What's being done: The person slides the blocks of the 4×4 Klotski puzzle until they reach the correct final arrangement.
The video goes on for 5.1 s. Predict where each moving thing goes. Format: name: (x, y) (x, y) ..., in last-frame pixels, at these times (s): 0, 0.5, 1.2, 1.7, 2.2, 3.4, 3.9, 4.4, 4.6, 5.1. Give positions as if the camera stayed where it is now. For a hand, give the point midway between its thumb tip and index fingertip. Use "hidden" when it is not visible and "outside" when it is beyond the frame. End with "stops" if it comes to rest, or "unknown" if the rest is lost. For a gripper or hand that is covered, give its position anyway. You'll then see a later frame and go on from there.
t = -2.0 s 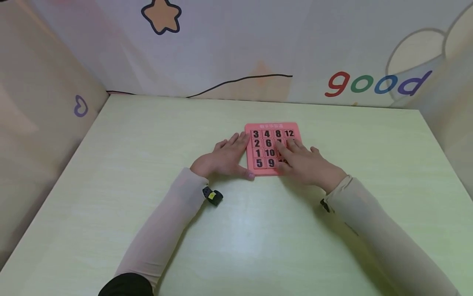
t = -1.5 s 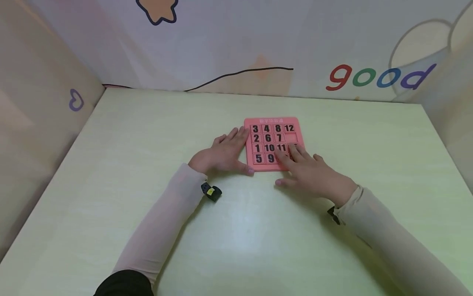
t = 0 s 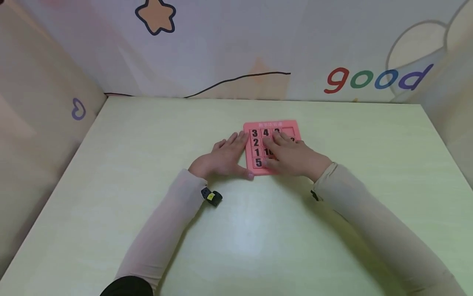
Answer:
pink number 8 tile: (277, 132) (285, 132) stops
pink number 4 tile: (265, 132) (265, 132) (267, 133) (277, 132) stops
pink number 3 tile: (254, 133) (254, 133) (254, 133) (254, 133) (255, 133) hidden (265, 132) stops
pink number 2 tile: (256, 142) (256, 142) (256, 142) (256, 142) hidden (254, 134) stops
pink number 1 tile: (257, 152) (257, 152) (257, 152) (257, 152) (257, 152) (257, 152) (256, 153) (256, 143) stops
right hand: (264, 151) (271, 147) (256, 148) (266, 147) (256, 144) (254, 147) (261, 162) (259, 157) (262, 163) (265, 168)

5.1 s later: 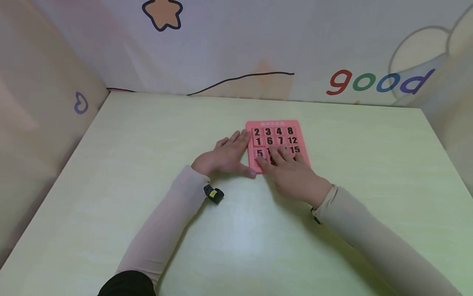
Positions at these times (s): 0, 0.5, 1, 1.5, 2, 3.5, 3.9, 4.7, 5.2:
pink number 12 tile: (293, 140) (293, 140) (293, 140) (293, 140) (293, 140) (293, 140) (293, 140) (294, 141) (297, 151)
pink number 9 tile: hidden (272, 160) (261, 161) stops
pink number 13 tile: hidden hidden (285, 161) (285, 161) (274, 161) stops
pink number 15 tile: (295, 150) (295, 150) (295, 150) (295, 150) (295, 150) (296, 153) (298, 160) stops
right hand: (267, 167) (278, 171) (262, 175) (274, 175) (276, 172) (290, 160) (294, 167) (288, 149) (291, 156)

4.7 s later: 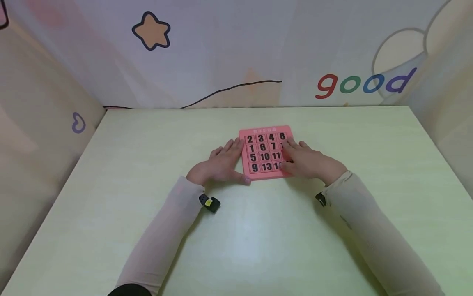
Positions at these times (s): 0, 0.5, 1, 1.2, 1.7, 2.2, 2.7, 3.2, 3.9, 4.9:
pink number 12 tile: (285, 146) (289, 155) stops
pink number 8 tile: (282, 136) (282, 136) (283, 137) (282, 140) (284, 147) hidden hidden hidden hidden hidden
pink number 4 tile: (271, 137) (271, 137) (271, 137) (271, 137) (271, 137) (273, 139) (283, 138) stops
pink number 3 tile: (261, 138) (261, 138) (261, 138) (261, 138) (261, 138) (261, 138) (261, 138) (262, 140) (272, 139) (272, 139)
pink number 2 tile: (250, 140) (250, 140) (250, 140) (250, 140) (250, 140) (250, 140) (250, 140) (250, 140) (251, 142) (261, 139)
right hand: (280, 153) (283, 160) (288, 146) (282, 143) (279, 155) (270, 146) (280, 148) (263, 150) (258, 148) (267, 146)

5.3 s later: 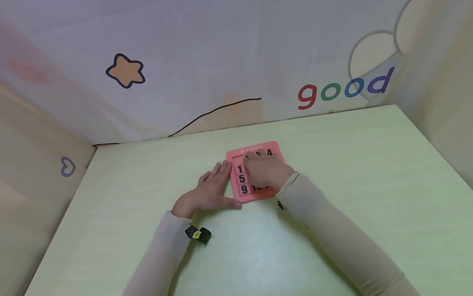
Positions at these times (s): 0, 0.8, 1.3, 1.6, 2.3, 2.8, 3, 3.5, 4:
pink number 1 tile: (239, 169) (239, 166) (238, 160) stops
pink number 5 tile: (242, 178) (242, 178) (242, 178) (242, 178) (238, 166) stops
pink number 9 tile: (244, 189) (244, 189) (244, 189) (244, 189) (244, 189) (243, 188) (243, 188) (243, 186) (241, 177)
right hand: (248, 165) (242, 175) (243, 171) (250, 180) (247, 179) (248, 191) (250, 193) (251, 197) (249, 187)

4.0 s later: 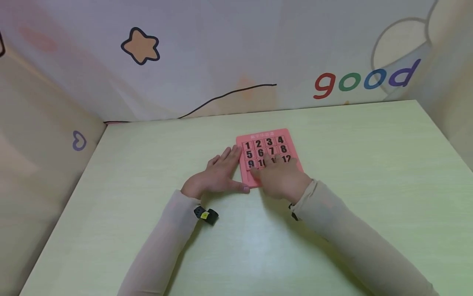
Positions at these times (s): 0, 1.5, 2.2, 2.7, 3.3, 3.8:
pink number 15 tile: (290, 169) (290, 169) (290, 169) (290, 168) (279, 170) (279, 171)
right hand: (259, 175) (253, 186) (246, 185) (273, 180) (262, 187) (263, 186)

